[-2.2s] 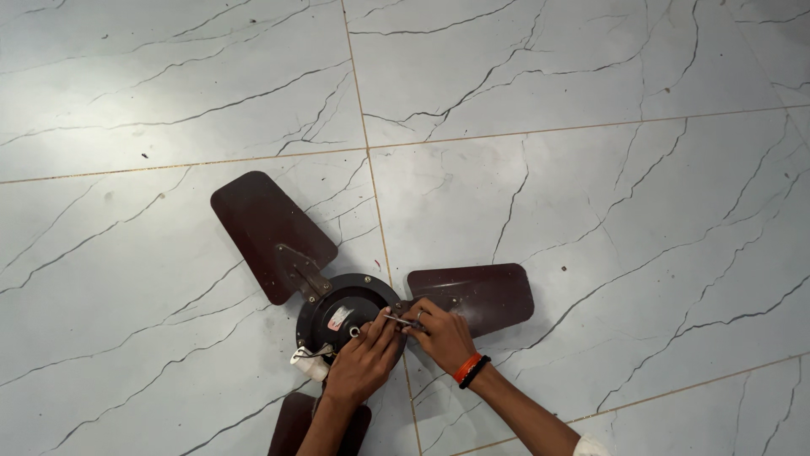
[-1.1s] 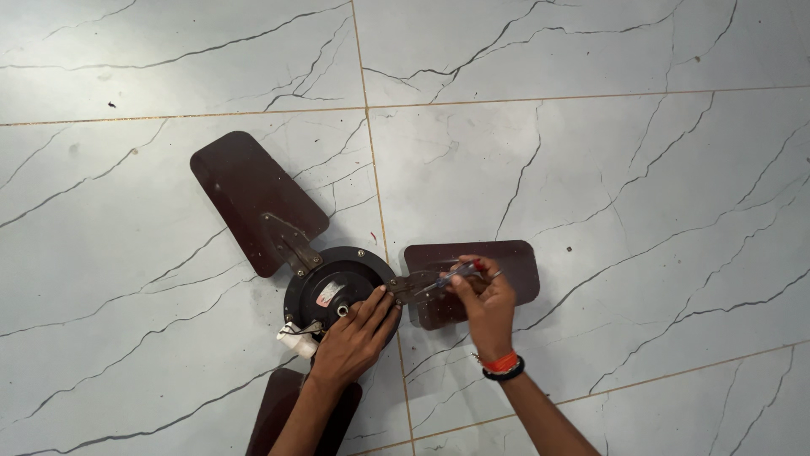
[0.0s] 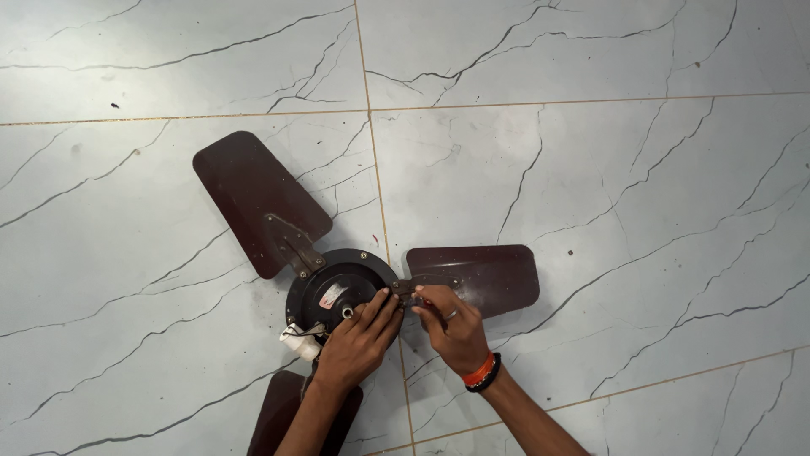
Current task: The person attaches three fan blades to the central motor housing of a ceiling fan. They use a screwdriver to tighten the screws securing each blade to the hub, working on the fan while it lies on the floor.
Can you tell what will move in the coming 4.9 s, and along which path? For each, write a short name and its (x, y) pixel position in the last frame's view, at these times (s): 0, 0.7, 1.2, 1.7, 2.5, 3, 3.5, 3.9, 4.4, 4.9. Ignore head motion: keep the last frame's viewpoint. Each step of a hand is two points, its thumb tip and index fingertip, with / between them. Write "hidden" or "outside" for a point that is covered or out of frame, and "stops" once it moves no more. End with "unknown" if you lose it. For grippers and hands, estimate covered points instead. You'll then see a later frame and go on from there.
left hand: (386, 328)/(396, 307) (388, 330)/(397, 309) (386, 330)/(397, 308) (388, 329)/(397, 306) (386, 329)/(397, 306) (390, 329)/(398, 307) (389, 330)/(398, 307) (387, 331)/(399, 308) (387, 316)/(395, 303) (400, 287)/(405, 283)
right hand: (416, 307)/(421, 287) (412, 305)/(420, 283) (411, 311)/(417, 295) (419, 309)/(416, 286) (415, 305)/(424, 292) (405, 307)/(412, 278) (413, 310)/(413, 288) (419, 316)/(419, 307) (412, 310)/(408, 300) (413, 312)/(419, 299)

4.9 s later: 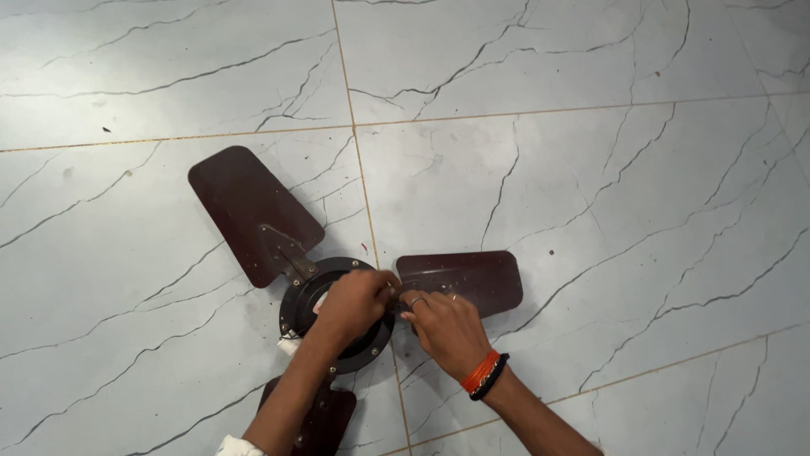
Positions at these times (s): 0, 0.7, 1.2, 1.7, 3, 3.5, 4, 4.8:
left hand: (390, 291)/(395, 287) (386, 304)/(391, 300) (388, 309)/(388, 304) (398, 311)/(389, 303) (400, 314)/(386, 308) (388, 306)/(384, 302) (382, 297)/(381, 294) (385, 298)/(385, 294)

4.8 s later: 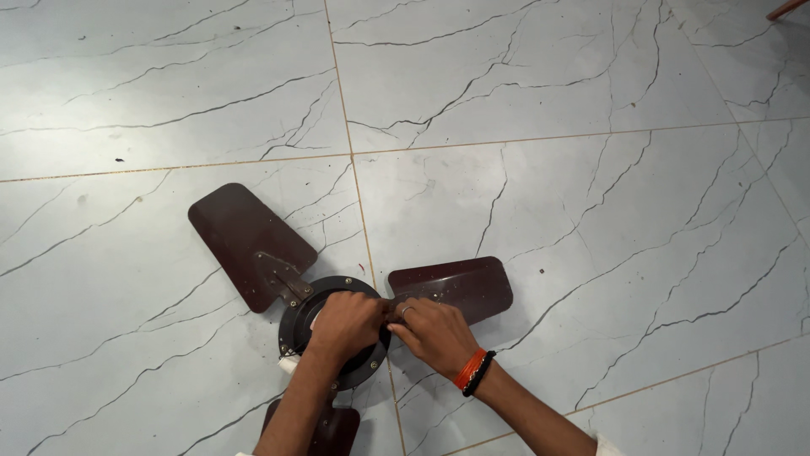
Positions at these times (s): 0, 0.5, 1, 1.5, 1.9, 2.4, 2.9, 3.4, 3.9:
small screwdriver: (390, 315) (391, 316) (391, 313) (404, 331) (401, 378) (404, 387) (397, 344) (404, 343) (398, 363)
white cylindrical capacitor: (289, 364) (289, 364) (289, 364) (289, 364) (289, 364) (289, 364) (293, 366) (325, 379) (361, 345)
left hand: (380, 319)/(380, 316) (385, 317)/(382, 314) (387, 313)/(385, 309) (385, 310)/(385, 304) (380, 301)/(382, 298) (320, 286)/(332, 284) (312, 386)/(305, 336) (313, 372)/(315, 370) (349, 367)/(360, 371)
right hand: (390, 328)/(402, 323) (394, 325)/(396, 318) (392, 321)/(396, 315) (423, 340)/(415, 322) (414, 383)/(407, 374) (403, 377)/(405, 378) (391, 347)/(389, 344) (386, 350)/(384, 350) (378, 365)/(374, 345)

